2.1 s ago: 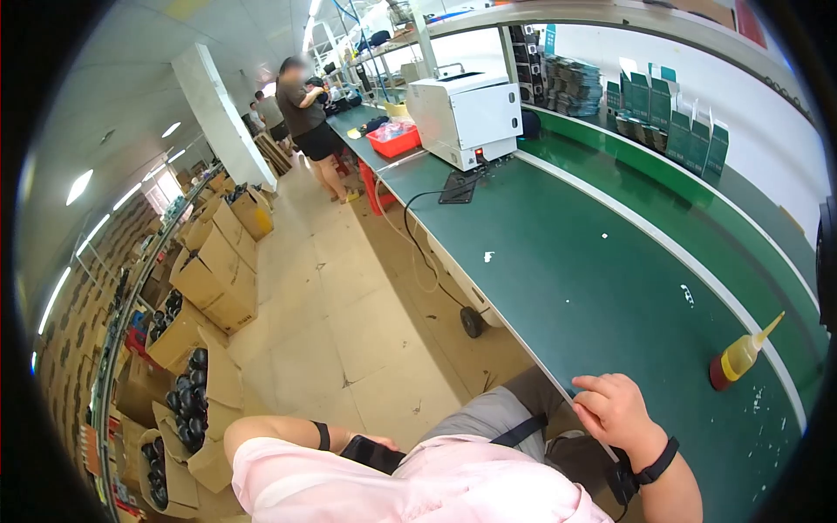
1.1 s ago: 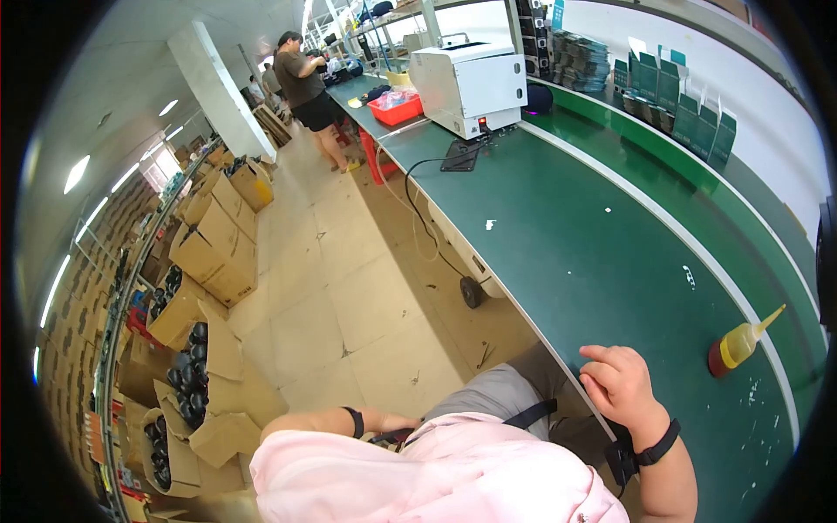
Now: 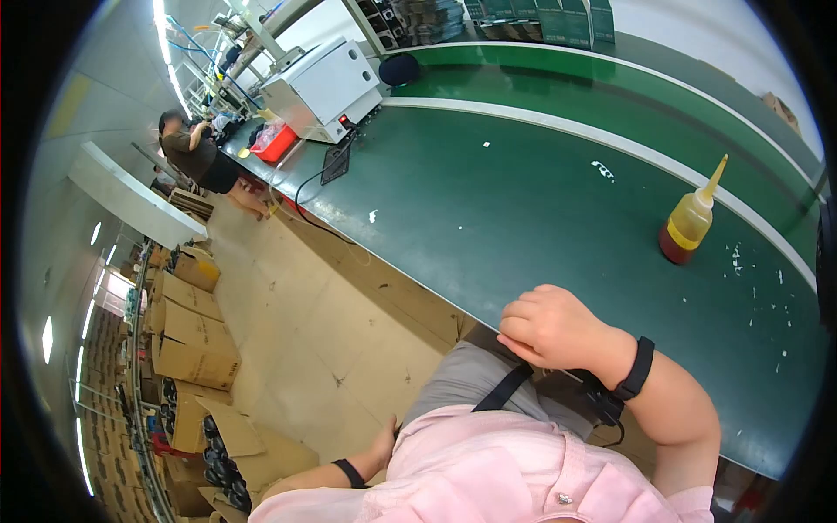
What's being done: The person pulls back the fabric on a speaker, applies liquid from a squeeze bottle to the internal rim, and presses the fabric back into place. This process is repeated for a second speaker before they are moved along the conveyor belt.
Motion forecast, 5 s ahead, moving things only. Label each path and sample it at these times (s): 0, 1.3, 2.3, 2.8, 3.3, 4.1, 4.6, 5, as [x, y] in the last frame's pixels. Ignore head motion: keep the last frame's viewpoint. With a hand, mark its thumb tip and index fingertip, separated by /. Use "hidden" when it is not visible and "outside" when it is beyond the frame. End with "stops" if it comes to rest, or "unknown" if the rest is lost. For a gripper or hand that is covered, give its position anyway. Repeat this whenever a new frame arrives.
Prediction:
left hand: [404, 421]/[416, 434] [489, 219]/[503, 209] [551, 195]/[557, 197] stops
right hand: [504, 341]/[520, 336] [528, 280]/[530, 280] [573, 248]/[567, 255] [580, 246]/[575, 250] stops

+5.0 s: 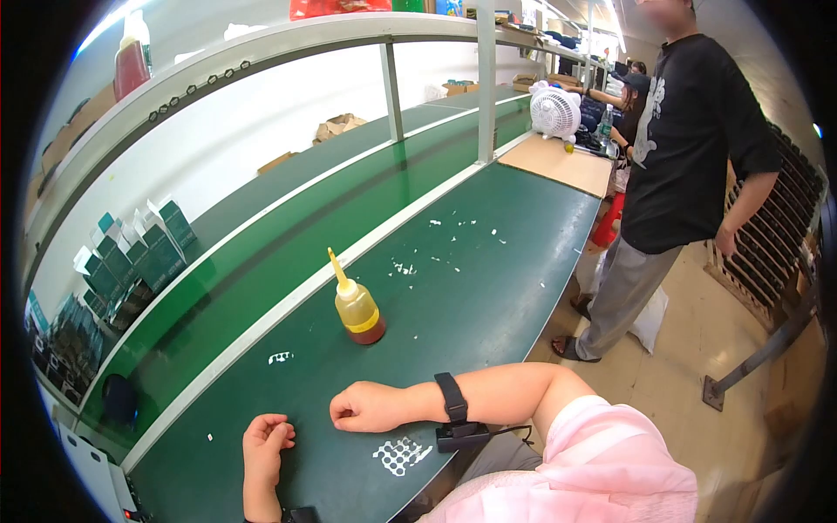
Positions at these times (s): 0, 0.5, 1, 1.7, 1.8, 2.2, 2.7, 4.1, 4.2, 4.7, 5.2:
navy fabric-covered round speaker: [118, 399] [118, 399] [118, 399] [122, 386] [123, 384] [129, 383] [206, 414] [289, 442] [289, 441] [294, 436] [288, 432]
yellowish squeeze bottle with long nozzle: [358, 312] [358, 312] [358, 312] [358, 312] [358, 312] [358, 312] [358, 312] [358, 312] [358, 312] [356, 303] [345, 329]
left hand: [283, 424]/[284, 418] [278, 422]/[278, 412] [152, 406]/[136, 401] [140, 394]/[116, 377] [141, 396]/[119, 378] [149, 394]/[131, 379] [237, 431]/[208, 408] [261, 402]/[259, 400] [260, 402]/[259, 400] [264, 404]/[264, 405] [259, 407]/[257, 409]
right hand: [339, 424]/[340, 421] [343, 430]/[344, 427] [347, 426]/[348, 425] [347, 420]/[348, 422] [347, 419]/[348, 421] [348, 419]/[347, 421] [341, 421]/[340, 419] [359, 311]/[371, 276] [359, 301]/[376, 264] [347, 314]/[347, 287] [358, 315]/[333, 320]

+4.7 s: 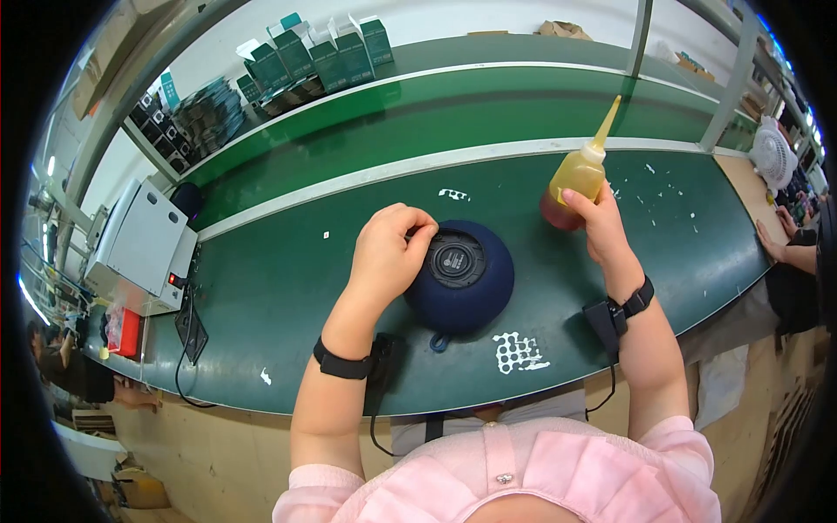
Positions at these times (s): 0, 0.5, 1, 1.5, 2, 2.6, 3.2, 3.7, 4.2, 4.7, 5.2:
navy fabric-covered round speaker: [459, 277] [456, 269] [457, 267] [456, 265] [447, 265] [440, 255] stops
yellowish squeeze bottle with long nozzle: [574, 188] [569, 204] [568, 190] [593, 186] [574, 193] [549, 225] [546, 240] [545, 248] stops
left hand: [430, 228]/[428, 229] [422, 228]/[417, 229] [420, 228]/[415, 229] [419, 223]/[413, 225] [409, 236]/[403, 236] [400, 256]/[397, 254] stops
right hand: [565, 193]/[570, 169] [598, 199]/[559, 188] [609, 210]/[563, 178] [630, 177]/[592, 168] [615, 199]/[589, 174] [575, 226]/[570, 181] [569, 249]/[574, 190] [558, 271]/[583, 196] [553, 281]/[583, 201] [553, 283]/[583, 205] [555, 276]/[582, 201]

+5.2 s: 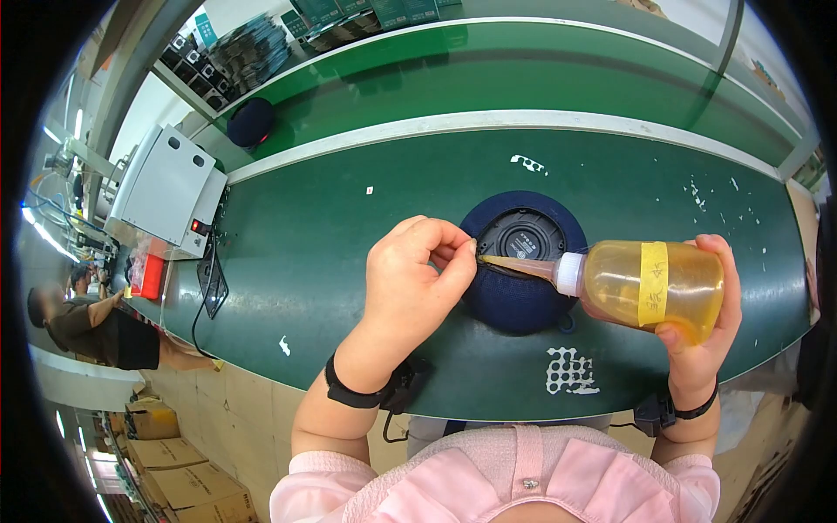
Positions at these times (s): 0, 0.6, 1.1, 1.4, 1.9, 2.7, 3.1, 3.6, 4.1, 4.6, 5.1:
navy fabric-covered round speaker: [522, 261] [523, 262] [523, 262] [523, 263] [524, 263] [528, 270] [523, 267] [530, 280] [527, 285] [529, 279] [530, 279]
yellowish squeeze bottle with long nozzle: [646, 284] [651, 270] [653, 268] [657, 265] [655, 246] [682, 212] [682, 210] [663, 236] [655, 281] [603, 368] [605, 377]
left hand: [466, 247]/[464, 244] [467, 247]/[464, 245] [468, 246]/[463, 243] [468, 246]/[463, 244] [469, 244]/[463, 244] [492, 200]/[482, 182] [498, 208]/[501, 189] [471, 235]/[471, 227] stops
right hand: [656, 331]/[700, 232] [675, 303]/[700, 216] [681, 302]/[703, 215] [684, 301]/[704, 214] [688, 265]/[692, 205] [720, 213]/[688, 201] [724, 213]/[691, 200] [706, 233]/[679, 210] [676, 321]/[713, 228] [604, 390]/[673, 385] [597, 400]/[659, 400]

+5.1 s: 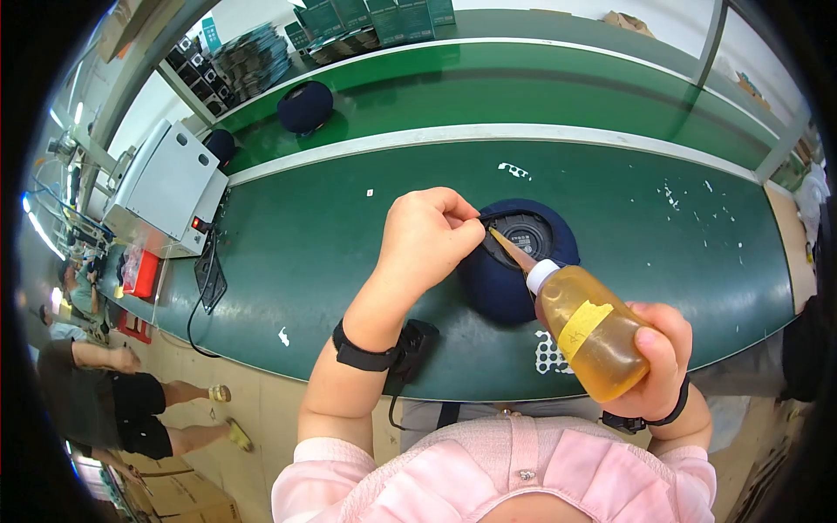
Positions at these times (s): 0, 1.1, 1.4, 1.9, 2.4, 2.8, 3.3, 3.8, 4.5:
navy fabric-covered round speaker: [518, 260] [515, 262] [517, 263] [518, 262] [519, 262] [517, 263] [517, 264] [523, 274] [527, 280]
yellowish squeeze bottle with long nozzle: [588, 328] [626, 283] [631, 275] [641, 265] [641, 266] [651, 270] [660, 275] [654, 282] [638, 316]
left hand: [470, 224]/[468, 219] [472, 227]/[471, 219] [473, 226]/[471, 221] [473, 226]/[471, 222] [478, 222]/[467, 222] [508, 195]/[507, 187] [512, 208]/[520, 199] [499, 213]/[499, 188] [492, 223]/[483, 197]
right hand: [585, 359]/[638, 334] [627, 319]/[681, 253] [642, 304]/[677, 249] [672, 277]/[662, 251] [675, 273]/[658, 254] [684, 281]/[672, 257] [688, 291]/[689, 257] [675, 305]/[697, 258] [625, 355]/[696, 292]

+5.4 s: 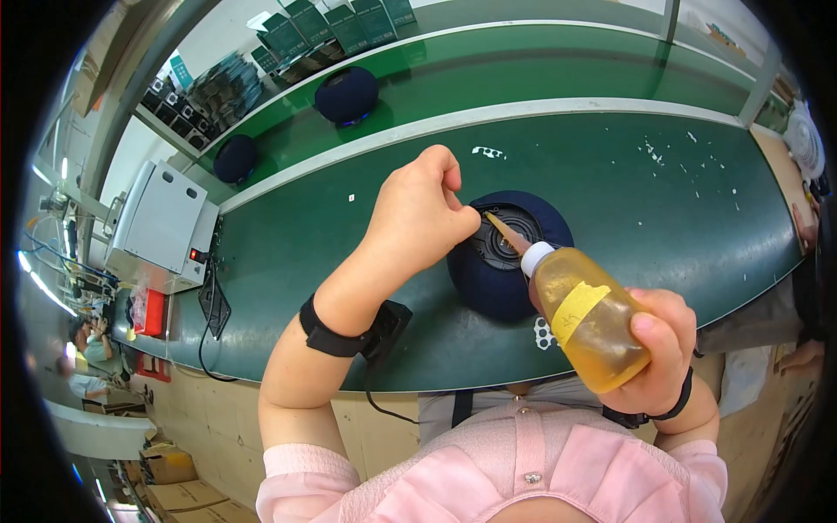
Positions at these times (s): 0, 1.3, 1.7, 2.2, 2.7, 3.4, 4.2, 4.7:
navy fabric-covered round speaker: [510, 255] [510, 256] [509, 257] [521, 254] [520, 252] [520, 247] [526, 246] [528, 240]
yellowish squeeze bottle with long nozzle: [586, 314] hidden [620, 294] [613, 302] [623, 295] [628, 296] [614, 288] [622, 279]
left hand: [458, 210]/[443, 190] [496, 198]/[498, 176] [500, 198]/[513, 181] [485, 193]/[481, 165] [485, 210]/[480, 182] [491, 181]/[490, 151] [492, 187]/[482, 154] [499, 182]/[487, 148]

